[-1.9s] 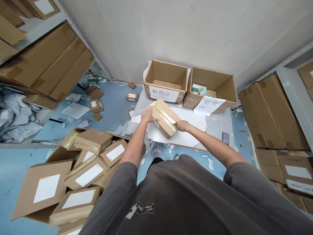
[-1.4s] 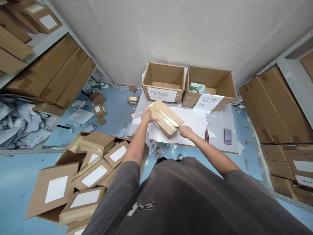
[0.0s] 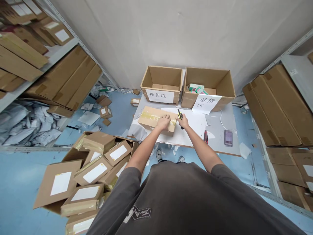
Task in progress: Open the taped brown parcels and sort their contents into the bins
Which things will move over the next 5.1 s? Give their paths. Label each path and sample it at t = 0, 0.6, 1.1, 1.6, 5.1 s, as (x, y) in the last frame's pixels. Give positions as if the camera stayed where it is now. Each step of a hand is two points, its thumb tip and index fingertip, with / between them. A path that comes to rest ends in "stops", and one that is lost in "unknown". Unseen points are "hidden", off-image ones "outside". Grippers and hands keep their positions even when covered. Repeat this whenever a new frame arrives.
yellow and black utility knife: (180, 118) (181, 125) (181, 133) (182, 125) (170, 109)
left hand: (167, 132)/(171, 122) (167, 132)/(170, 119) (167, 132)/(170, 120) (169, 121)/(170, 112) (157, 129)/(159, 118)
right hand: (177, 117)/(179, 118) (179, 126)/(181, 128) (176, 128)/(178, 132) (183, 125)/(182, 128) (166, 114)/(168, 111)

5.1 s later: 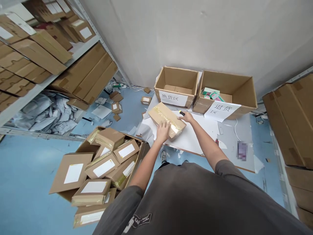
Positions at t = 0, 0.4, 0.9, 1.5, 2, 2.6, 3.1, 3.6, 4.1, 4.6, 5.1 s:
yellow and black utility knife: (182, 114) (193, 129) (189, 130) (195, 136) (191, 130) (190, 129) (189, 128) (189, 128) (191, 128) (192, 128) (191, 125)
left hand: (167, 133)/(170, 122) (170, 134)/(176, 126) (174, 134)/(179, 124) (179, 125)/(180, 118) (179, 124)/(180, 115) (180, 124)/(179, 117) stops
right hand: (178, 118)/(180, 115) (188, 127)/(191, 128) (187, 130)/(190, 132) (191, 132)/(194, 137) (188, 131)/(189, 130) (189, 130)/(189, 128) (188, 130)/(189, 128) (188, 130)/(188, 128) (190, 129)/(190, 128) (189, 129)/(189, 127) (189, 127)/(189, 125)

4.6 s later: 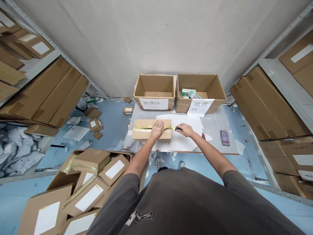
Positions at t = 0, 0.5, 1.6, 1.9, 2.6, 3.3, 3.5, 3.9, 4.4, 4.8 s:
yellow and black utility knife: (178, 129) (177, 125) (181, 129) (179, 129) (179, 132) (176, 126) (177, 127) (184, 127) (193, 139) (194, 140)
left hand: (165, 128)/(164, 122) (165, 128)/(163, 122) (165, 127)/(164, 122) (165, 127)/(163, 122) (165, 127)/(164, 122) (165, 127)/(164, 122) (164, 127)/(164, 123) (164, 128)/(163, 123) (165, 130)/(162, 124) (152, 126)/(149, 119)
right hand: (176, 130)/(176, 128) (176, 128)/(175, 126) (179, 127)/(181, 127) (178, 130)/(178, 128) (179, 134)/(177, 131) (174, 129)/(174, 126) (176, 128)/(176, 126) (182, 128)/(182, 127) (194, 135)/(194, 139) (170, 136)/(173, 129)

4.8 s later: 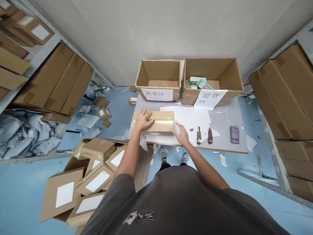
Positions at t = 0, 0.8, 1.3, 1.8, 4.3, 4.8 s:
white foam wrap: hidden hidden (148, 128) (148, 128) hidden (141, 131)
left hand: (154, 120)/(151, 111) (150, 128)/(142, 127) (144, 132)/(147, 126) (149, 141)/(150, 134) (145, 143)/(147, 144) (144, 143)/(146, 145)
right hand: (173, 131)/(176, 124) (157, 117)/(161, 110) (164, 125)/(164, 112) (162, 126)/(170, 121) unknown

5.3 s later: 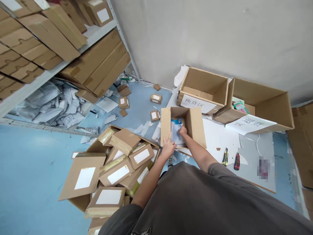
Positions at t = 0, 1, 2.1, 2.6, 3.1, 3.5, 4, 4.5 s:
blue book: (178, 130) (227, 142) (213, 142) (206, 142) (206, 142) (208, 141) (217, 136) (229, 132)
white foam wrap: (177, 134) (258, 160) (234, 143) (238, 154) (242, 166) stops
left hand: (175, 148)/(176, 149) (192, 142)/(192, 138) (217, 153)/(213, 142) unknown
right hand: (179, 131)/(181, 128) (234, 144)/(234, 138) (216, 141)/(217, 144) (211, 148)/(214, 147) (208, 151)/(212, 149) (206, 152)/(212, 144) (215, 151)/(222, 140) (240, 140)/(238, 134)

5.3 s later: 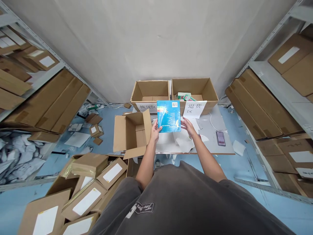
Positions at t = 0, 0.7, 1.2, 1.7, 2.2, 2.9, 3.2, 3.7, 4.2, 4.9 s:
blue book: (169, 116) (170, 107) (173, 109) (169, 108) (170, 109) (161, 93) (156, 92) (158, 101) stops
white foam wrap: (174, 142) (174, 142) (174, 142) (174, 142) (174, 142) (174, 142) (174, 142) (174, 142) (174, 142) (169, 133)
left hand: (163, 126)/(158, 118) (178, 122)/(171, 112) (167, 120)/(163, 113) (169, 117)/(167, 112) (167, 118)/(163, 110) (163, 109)/(159, 98) (156, 100)/(152, 91) (160, 103)/(158, 95) (174, 135)/(171, 130) (170, 142)/(173, 143)
right hand: (183, 121)/(182, 119) (178, 116)/(170, 116) (179, 117)/(180, 114) (175, 119)/(177, 112) (177, 118)/(181, 116) (163, 112)/(163, 95) (157, 100)/(156, 88) (167, 104)/(168, 95) (184, 137)/(184, 129) (179, 143)/(177, 142)

